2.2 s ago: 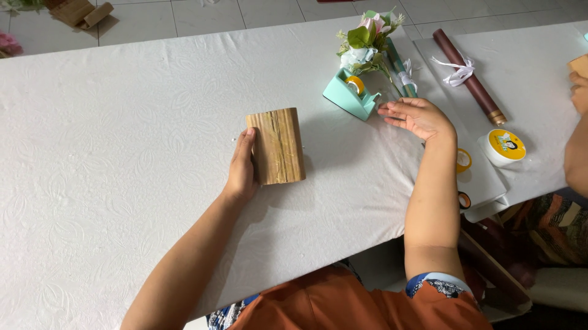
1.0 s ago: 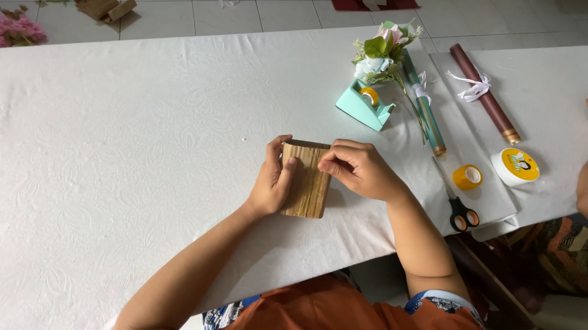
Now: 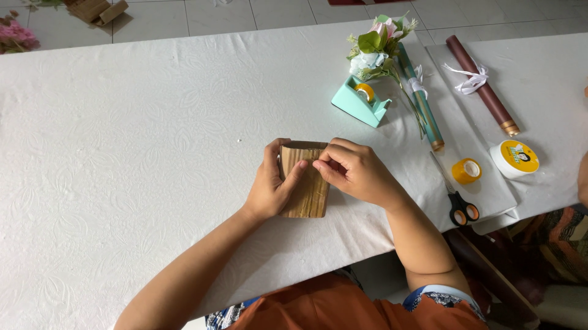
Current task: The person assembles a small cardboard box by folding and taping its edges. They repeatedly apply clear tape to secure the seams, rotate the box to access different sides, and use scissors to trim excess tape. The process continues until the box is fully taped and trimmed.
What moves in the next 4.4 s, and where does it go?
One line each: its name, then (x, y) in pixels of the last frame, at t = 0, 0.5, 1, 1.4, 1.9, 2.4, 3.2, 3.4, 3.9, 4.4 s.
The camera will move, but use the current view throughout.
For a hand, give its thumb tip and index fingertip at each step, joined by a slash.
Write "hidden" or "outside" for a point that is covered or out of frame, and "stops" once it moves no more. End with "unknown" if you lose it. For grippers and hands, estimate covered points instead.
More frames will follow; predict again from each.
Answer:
brown corrugated cardboard sleeve: (305, 179) (307, 178) (300, 179) (296, 177) (296, 173) (300, 140) (300, 142) (299, 141) (295, 140) (293, 140)
left hand: (303, 165)/(289, 141) (304, 166)/(289, 144) (287, 163)/(275, 146) (296, 161)/(276, 149) (290, 156)/(266, 138) (291, 155)/(280, 133) (291, 155)/(282, 135) (290, 155)/(282, 135) (286, 152)/(277, 134) (287, 151)/(274, 132)
right hand: (317, 161)/(326, 170) (318, 162)/(335, 170) (309, 162)/(305, 137) (307, 158)/(305, 131) (302, 158)/(306, 130) (385, 95)/(390, 103) (379, 96)/(379, 101) (382, 96)/(380, 99) (396, 109)/(396, 114) (401, 110)/(401, 121)

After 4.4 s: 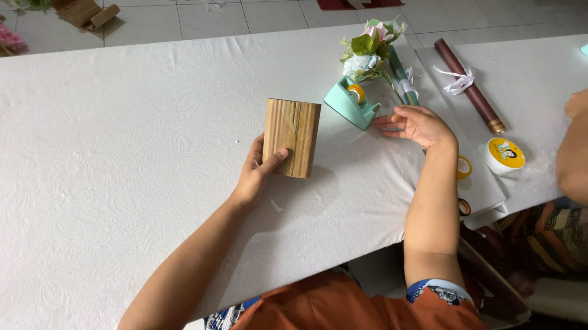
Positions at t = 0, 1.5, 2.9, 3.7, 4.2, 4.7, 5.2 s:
brown corrugated cardboard sleeve: (291, 138) (294, 161) (299, 163) (299, 163) (298, 160) (292, 156) (291, 161)
left hand: (287, 149)/(273, 131) (297, 158)/(281, 137) (302, 163)/(281, 133) (303, 164)/(282, 133) (298, 157)/(278, 134) (292, 161)/(270, 131) (296, 151)/(282, 139)
right hand: (395, 109)/(394, 120) (366, 136)/(365, 144) (314, 151)/(323, 163) (316, 151)/(324, 161) (313, 154)/(321, 161) (308, 152)/(330, 144) (307, 145)/(301, 132)

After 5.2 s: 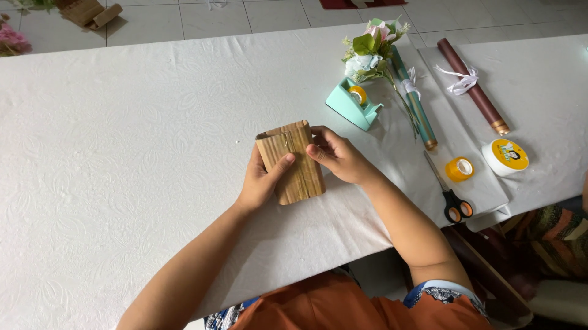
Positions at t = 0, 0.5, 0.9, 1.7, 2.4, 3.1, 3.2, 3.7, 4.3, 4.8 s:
left hand: (296, 153)/(282, 140) (283, 145)/(274, 133) (293, 152)/(276, 140) (294, 151)/(275, 136) (281, 153)/(274, 135) (275, 155)/(277, 131) (275, 156)/(276, 130) (288, 149)/(277, 124) (300, 171)/(282, 130) (304, 167)/(278, 128)
right hand: (307, 146)/(301, 133) (375, 96)/(379, 99) (369, 97)/(371, 107) (390, 102)/(387, 109) (378, 116)/(380, 125) (345, 125)/(342, 135) (318, 148)/(319, 160) (310, 157)/(317, 169) stops

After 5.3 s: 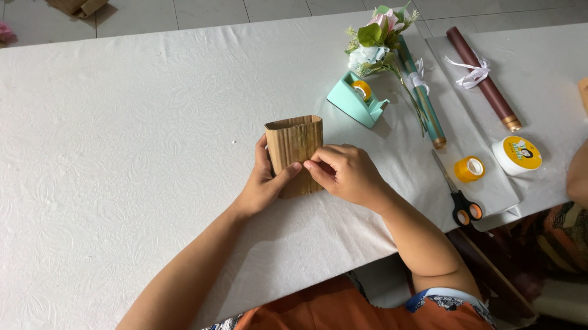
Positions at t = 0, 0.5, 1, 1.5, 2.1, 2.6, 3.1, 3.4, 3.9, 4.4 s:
brown corrugated cardboard sleeve: (296, 156) (294, 154) (290, 152) (287, 156) (287, 158) (288, 157) (283, 152) (288, 156) stops
left hand: (301, 167)/(276, 129) (299, 166)/(272, 127) (296, 162)/(267, 126) (287, 159)/(267, 130) (292, 156)/(270, 135) (291, 154)/(270, 132) (266, 139)/(270, 128) (278, 144)/(276, 127) (278, 150)/(277, 134) (280, 150)/(277, 134)
right hand: (309, 163)/(318, 172) (306, 162)/(318, 166) (305, 158)/(328, 165) (297, 153)/(297, 141) (290, 158)/(289, 145) (302, 140)/(302, 150) (377, 95)/(376, 102) (374, 93)/(374, 99) (391, 95)/(388, 100) (404, 104)/(403, 113)

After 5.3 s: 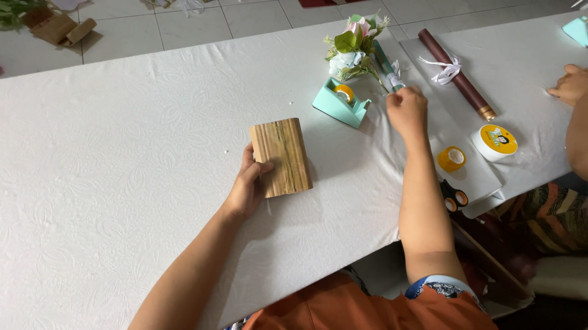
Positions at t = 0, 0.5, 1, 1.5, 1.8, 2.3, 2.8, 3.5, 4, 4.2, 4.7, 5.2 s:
left hand: (273, 165)/(265, 138) (278, 164)/(269, 137) (278, 163)/(268, 137) (285, 171)/(268, 139) (291, 174)/(265, 139) (291, 170)/(257, 133) (289, 170)/(254, 131) (284, 172)/(253, 134) (284, 162)/(260, 136) (283, 161)/(263, 136) (282, 160)/(259, 136) (272, 145)/(274, 138)
right hand: (388, 94)/(394, 100) (298, 161)/(305, 172) (297, 161)/(302, 172) (297, 161)/(303, 172) (297, 163)/(305, 173) (297, 164)/(304, 167) (294, 161)/(305, 163) (287, 166)/(292, 130) (291, 166)/(285, 139) (291, 162)/(285, 140) (304, 147)/(287, 146) (360, 97)/(362, 103)

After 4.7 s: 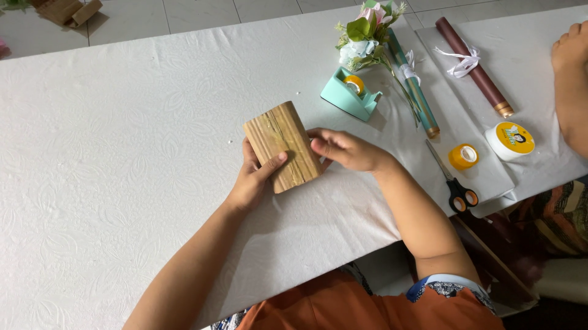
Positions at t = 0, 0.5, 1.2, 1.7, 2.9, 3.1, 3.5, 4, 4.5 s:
brown corrugated cardboard sleeve: (282, 148) (290, 155) (291, 154) (290, 155) (292, 155) (292, 155) (289, 152) stops
left hand: (287, 152)/(265, 127) (277, 137)/(280, 130) (275, 138)/(279, 131) (281, 142)/(278, 132) (286, 145)/(278, 133) (286, 147)/(277, 133) (288, 149)/(273, 134) (295, 161)/(274, 136) (296, 159)/(276, 135)
right hand: (311, 139)/(293, 138) (371, 88)/(373, 94) (373, 87)/(374, 92) (379, 87)/(378, 91) (388, 98)/(388, 106) (385, 97)/(384, 110) (375, 104)/(375, 113) (352, 156)/(356, 163) (309, 167)/(318, 176)

